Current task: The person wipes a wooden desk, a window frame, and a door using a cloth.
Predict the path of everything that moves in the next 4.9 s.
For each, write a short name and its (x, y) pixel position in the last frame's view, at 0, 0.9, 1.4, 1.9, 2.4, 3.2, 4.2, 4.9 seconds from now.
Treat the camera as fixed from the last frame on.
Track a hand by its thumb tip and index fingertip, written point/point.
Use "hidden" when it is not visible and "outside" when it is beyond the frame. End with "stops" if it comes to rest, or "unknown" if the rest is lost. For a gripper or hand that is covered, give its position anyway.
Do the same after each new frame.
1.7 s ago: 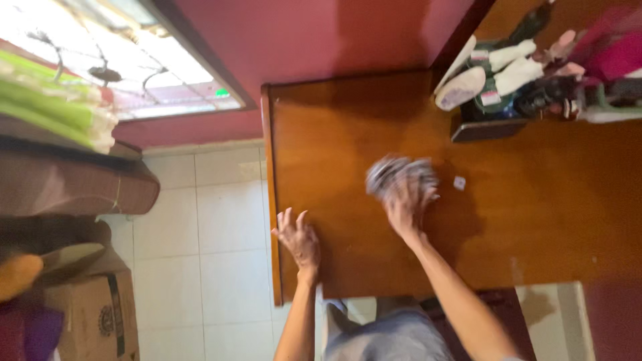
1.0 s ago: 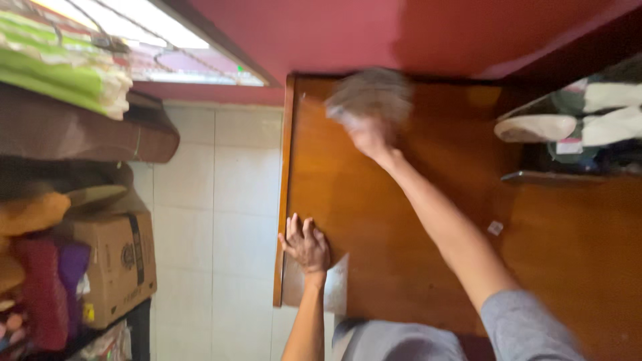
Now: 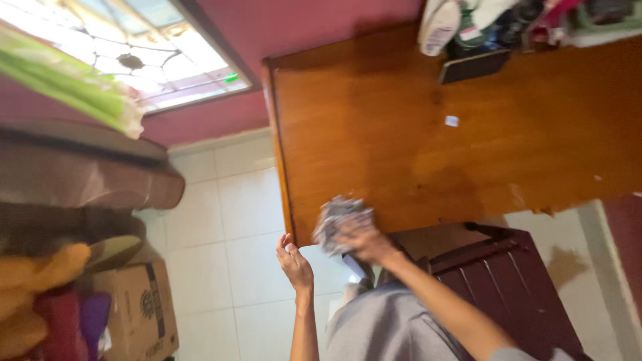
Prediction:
gray checkered cloth: (342, 224) (388, 80) (411, 195) (423, 186) (538, 174) outside (504, 140) (357, 212)
left hand: (289, 244)/(284, 235) (367, 184)/(348, 161) (345, 176)/(340, 165) (380, 181)/(378, 168) (507, 147)/(514, 127) (524, 144)/(529, 109) (422, 195)/(416, 175) (290, 246)/(292, 239)
right hand: (354, 244)/(338, 236) (384, 103)/(382, 85) (415, 209)/(403, 193) (422, 217)/(414, 190) (521, 196)/(524, 176) outside (494, 162)/(492, 146) (363, 229)/(349, 222)

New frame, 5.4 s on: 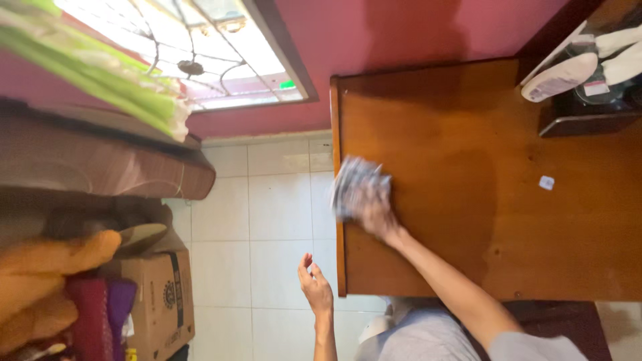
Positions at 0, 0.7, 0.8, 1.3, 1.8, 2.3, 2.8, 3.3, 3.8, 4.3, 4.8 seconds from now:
gray checkered cloth: (360, 188) (405, 132) (368, 182) (355, 160) outside (197, 9) outside outside (198, 114) outside outside
left hand: (313, 265)/(307, 254) (356, 205)/(329, 185) (346, 204)/(328, 181) (291, 198)/(302, 192) (185, 164)/(200, 155) (178, 121)/(193, 114) (171, 114)/(192, 112) (127, 117)/(147, 115) (151, 143)/(171, 148) outside outside
right hand: (360, 207)/(342, 198) (399, 158)/(394, 140) (376, 214)/(357, 190) (339, 180)/(347, 165) outside (187, 13)/outside outside outside (219, 136)/(225, 114) outside outside

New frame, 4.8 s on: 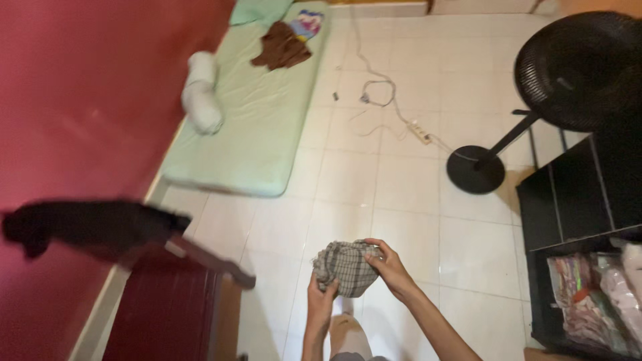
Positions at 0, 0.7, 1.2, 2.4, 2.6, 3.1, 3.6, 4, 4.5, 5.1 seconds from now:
gray checkered cloth: (346, 267) (390, 86) outside outside outside outside outside outside outside outside
left hand: (336, 278)/(331, 264) (378, 72)/(383, 77) (392, 1)/outside outside outside outside outside outside outside outside
right hand: (366, 256)/(363, 243) (404, 93)/(408, 89) outside outside outside outside outside outside outside outside

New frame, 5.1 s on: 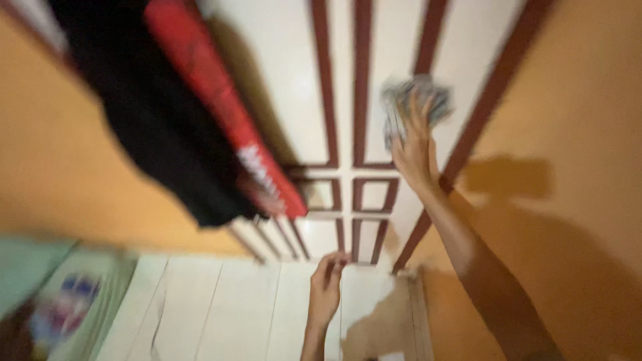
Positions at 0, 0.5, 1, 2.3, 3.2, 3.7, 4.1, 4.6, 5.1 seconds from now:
gray checkered cloth: (414, 107) outside outside hidden hidden hidden hidden hidden hidden
left hand: (338, 263)/(345, 256) outside outside unknown
right hand: (403, 142)/(401, 112) outside outside unknown

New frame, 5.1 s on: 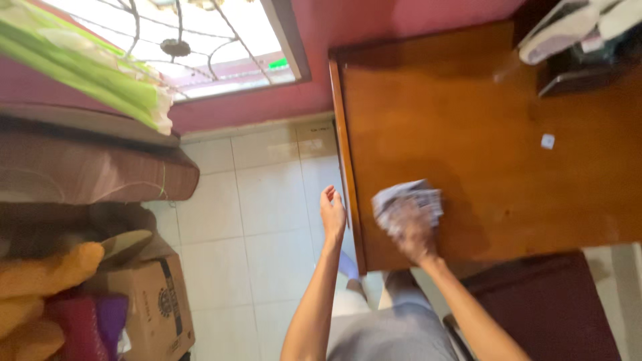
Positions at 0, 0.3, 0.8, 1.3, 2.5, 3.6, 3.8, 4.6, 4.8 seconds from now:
gray checkered cloth: (407, 207) (364, 77) (459, 39) (358, 136) (531, 223) (498, 207) (568, 219) outside outside
left hand: (334, 194)/(331, 188) (348, 174)/(341, 167) (353, 167)/(343, 161) (322, 194)/(315, 187) (411, 206)/(406, 194) (414, 176)/(409, 159) (426, 183)/(424, 168) (600, 175)/(625, 150) (614, 176)/(629, 130)
right hand: (393, 229)/(388, 210) (348, 103)/(343, 83) (441, 54)/(442, 39) (350, 166)/(340, 147) (484, 221)/(480, 219) (493, 216)/(486, 203) (522, 215)/(544, 200) outside outside

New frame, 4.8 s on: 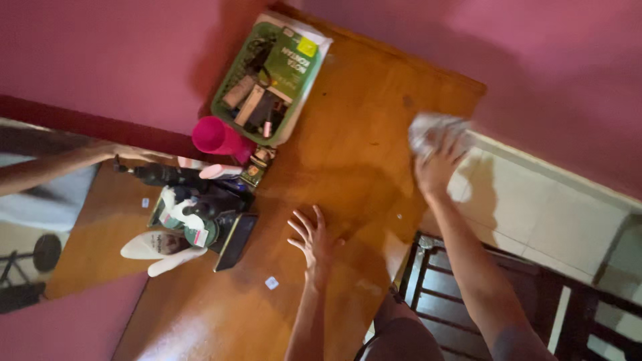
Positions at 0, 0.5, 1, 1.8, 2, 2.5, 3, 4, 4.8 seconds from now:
gray checkered cloth: (439, 136) (333, 107) (395, 95) (363, 258) (328, 351) outside outside (212, 349) outside
left hand: (344, 240)/(314, 206) (344, 240)/(313, 205) (342, 240)/(309, 207) outside outside outside outside outside outside
right hand: (414, 147)/(425, 128) (331, 139)/(328, 114) (370, 115)/(379, 92) (342, 284)/(338, 264) outside outside outside outside/(201, 358) outside

